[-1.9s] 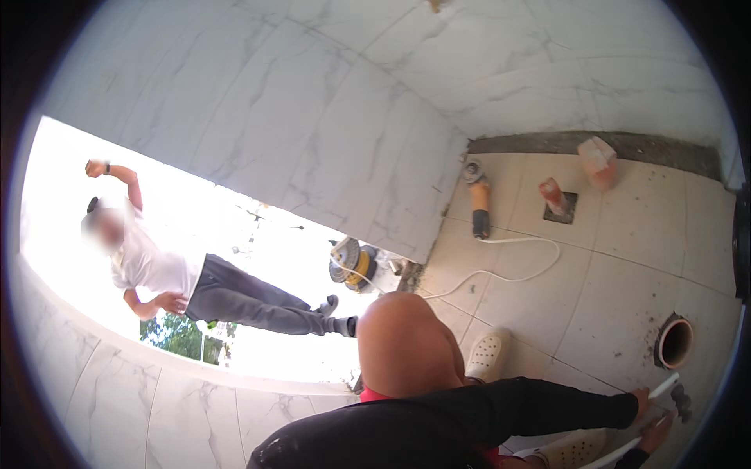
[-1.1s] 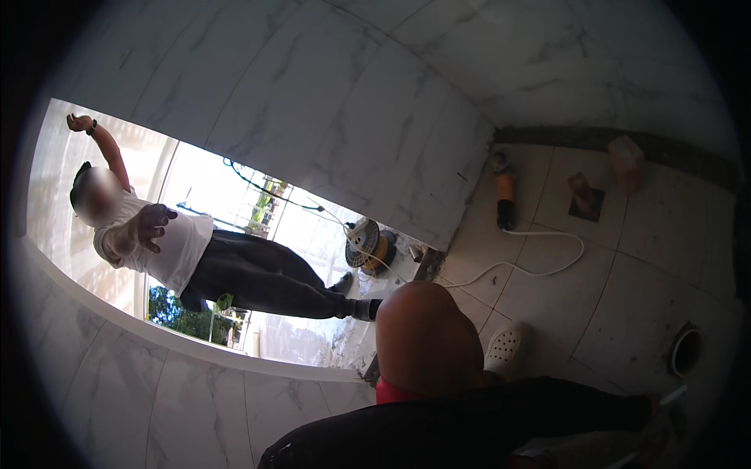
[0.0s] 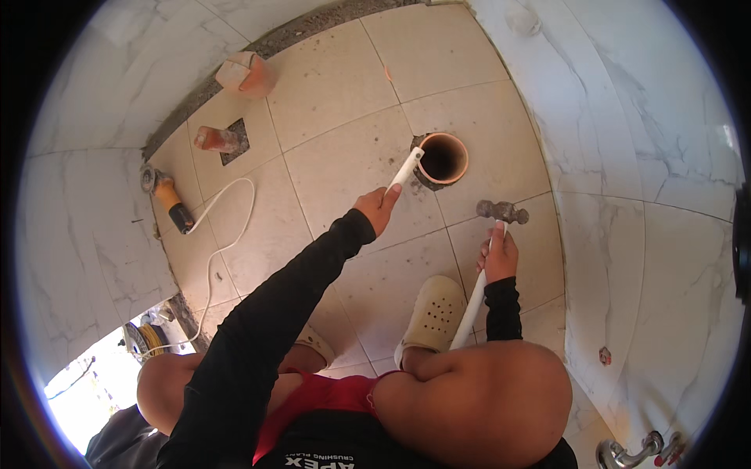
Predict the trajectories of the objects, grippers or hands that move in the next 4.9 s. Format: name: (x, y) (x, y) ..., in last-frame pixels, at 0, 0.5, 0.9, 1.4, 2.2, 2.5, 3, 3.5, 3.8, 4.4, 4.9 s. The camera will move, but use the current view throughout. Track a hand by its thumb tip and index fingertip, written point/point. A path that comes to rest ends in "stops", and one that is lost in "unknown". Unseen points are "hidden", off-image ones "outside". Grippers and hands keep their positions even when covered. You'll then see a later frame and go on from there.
ball-peen hammer with white handle: (502, 216) (501, 216) (501, 215) (493, 221) (486, 223) (485, 222) (478, 218) (480, 223) (471, 226) (486, 220) (469, 224)
short white pipe with a nail through its tip: (404, 171) (404, 164) (403, 198) (422, 222) stops
left hand: (397, 185)/(385, 207) (397, 177)/(393, 208) (390, 213)/(381, 238) (412, 233)/(392, 242) (413, 234)/(395, 244) (413, 232)/(399, 247) stops
right hand: (504, 223)/(487, 234) (502, 222)/(486, 235) (500, 224)/(486, 235) (493, 231)/(481, 240) (482, 234)/(477, 246) (478, 240)/(483, 232) (467, 234)/(475, 222) (473, 239)/(481, 227) (458, 240)/(466, 229) (478, 236)/(486, 224) (456, 239)/(466, 231)

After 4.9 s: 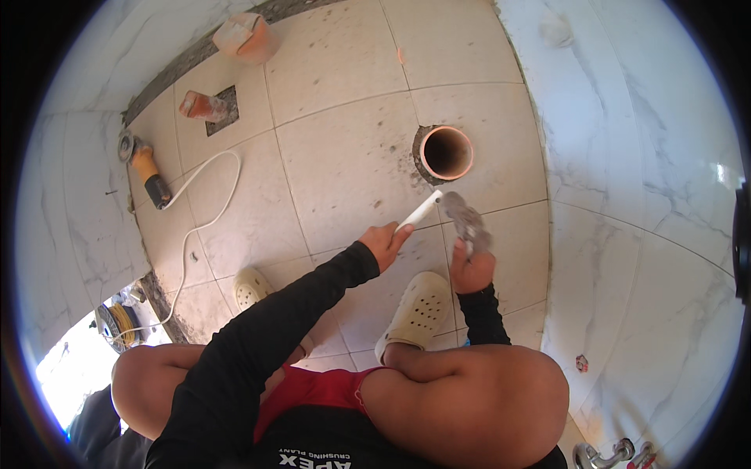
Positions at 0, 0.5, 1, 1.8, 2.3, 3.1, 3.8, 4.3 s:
ball-peen hammer with white handle: (468, 224) (477, 220) (476, 218) (475, 212) (482, 220) (473, 220) (456, 236) (454, 231)
left hand: (409, 225)/(394, 241) (407, 224)/(390, 239) (405, 223)/(390, 240) (408, 229)/(397, 228) (403, 235)/(389, 229) stops
right hand: (454, 238)/(463, 231) (467, 238)/(475, 225) (466, 236)/(473, 224) (464, 231)/(473, 222) (472, 237)/(481, 224) (460, 239)/(470, 225) (441, 254)/(453, 233) (441, 244)/(453, 229)

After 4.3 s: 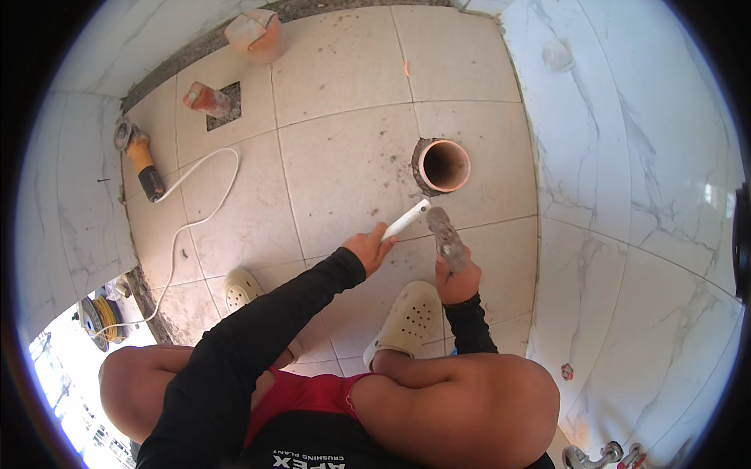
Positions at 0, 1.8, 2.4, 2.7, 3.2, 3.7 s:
ball-peen hammer with white handle: (448, 242) (459, 235) (459, 227) (434, 216) (467, 234) (465, 236)
right hand: (435, 254)/(447, 240) (448, 252)/(458, 246) (448, 248)/(460, 240) (432, 239)/(446, 227) (454, 250)/(464, 243) (453, 253)/(462, 249)

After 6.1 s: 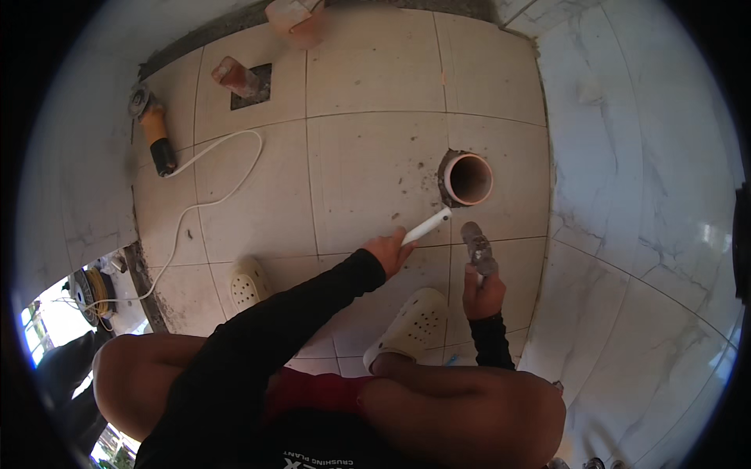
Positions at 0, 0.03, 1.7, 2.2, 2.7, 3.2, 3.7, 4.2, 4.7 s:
ball-peen hammer with white handle: (479, 250) (478, 251) hidden hidden hidden (482, 252) (475, 251) (463, 260) (464, 247)
left hand: (412, 246)/(398, 238) (412, 246)/(398, 238) (414, 235)/(412, 221) (421, 239)/(419, 224) (420, 242)/(412, 227) (410, 244)/(399, 237) stops

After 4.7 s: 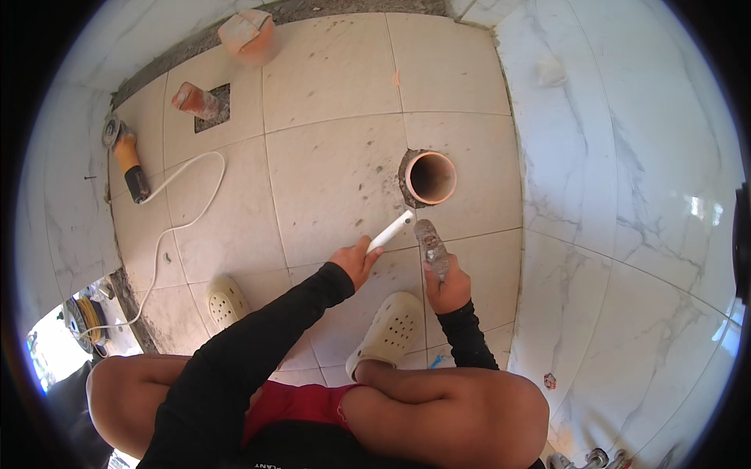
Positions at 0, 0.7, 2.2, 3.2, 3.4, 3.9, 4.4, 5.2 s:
ball-peen hammer with white handle: (433, 250) (427, 228) (446, 228) (435, 227) (437, 225) (462, 236) (457, 224) (424, 221)
short white pipe with a nail through its tip: (390, 232) (393, 220) (390, 221) (393, 221) (399, 218) (400, 224) (395, 222) (390, 219)
left hand: (378, 250)/(364, 250) (385, 239)/(371, 242) (384, 242)/(368, 247) (387, 240)/(372, 246) (391, 239)/(375, 241) (390, 245)/(374, 246) (389, 244)/(373, 248) (385, 238)/(369, 245)
right hand: (424, 269)/(435, 257) (421, 246)/(432, 238) (433, 246)/(442, 237) (423, 240)/(435, 235) (427, 243)/(436, 236) (452, 252)/(459, 241) (441, 245)/(447, 237) (420, 242)/(431, 234)

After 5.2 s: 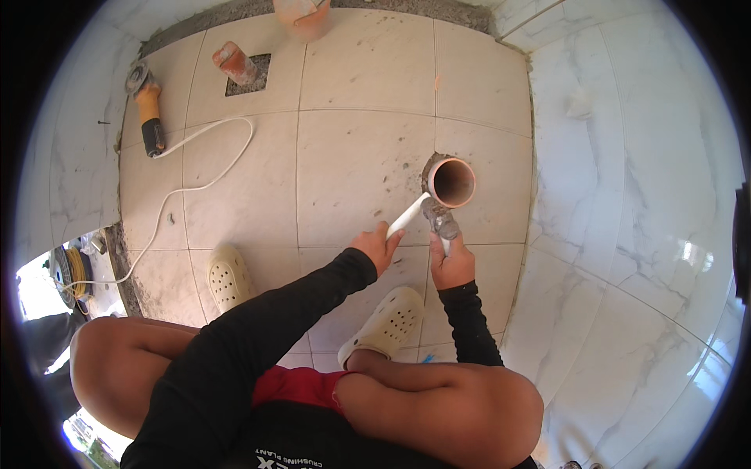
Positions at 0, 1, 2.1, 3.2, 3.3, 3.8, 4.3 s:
ball-peen hammer with white handle: (441, 222) (474, 238) (473, 238) (478, 221) (479, 225) (469, 215) (442, 174)
short white pipe with a nail through its tip: (407, 215) (411, 222) (415, 229) (418, 212) (418, 213) (405, 197) (405, 198)
left hand: (400, 232)/(383, 237) (400, 240)/(382, 238) (402, 246)/(385, 242) (410, 232)/(390, 233) (409, 233)/(390, 235) (398, 215)/(379, 226) (399, 215)/(379, 226)
right hand: (434, 241)/(445, 235) (460, 252)/(468, 241) (459, 252)/(468, 240) (464, 235)/(470, 226) (467, 239)/(473, 229) (462, 230)/(464, 228) (444, 201)/(456, 202)

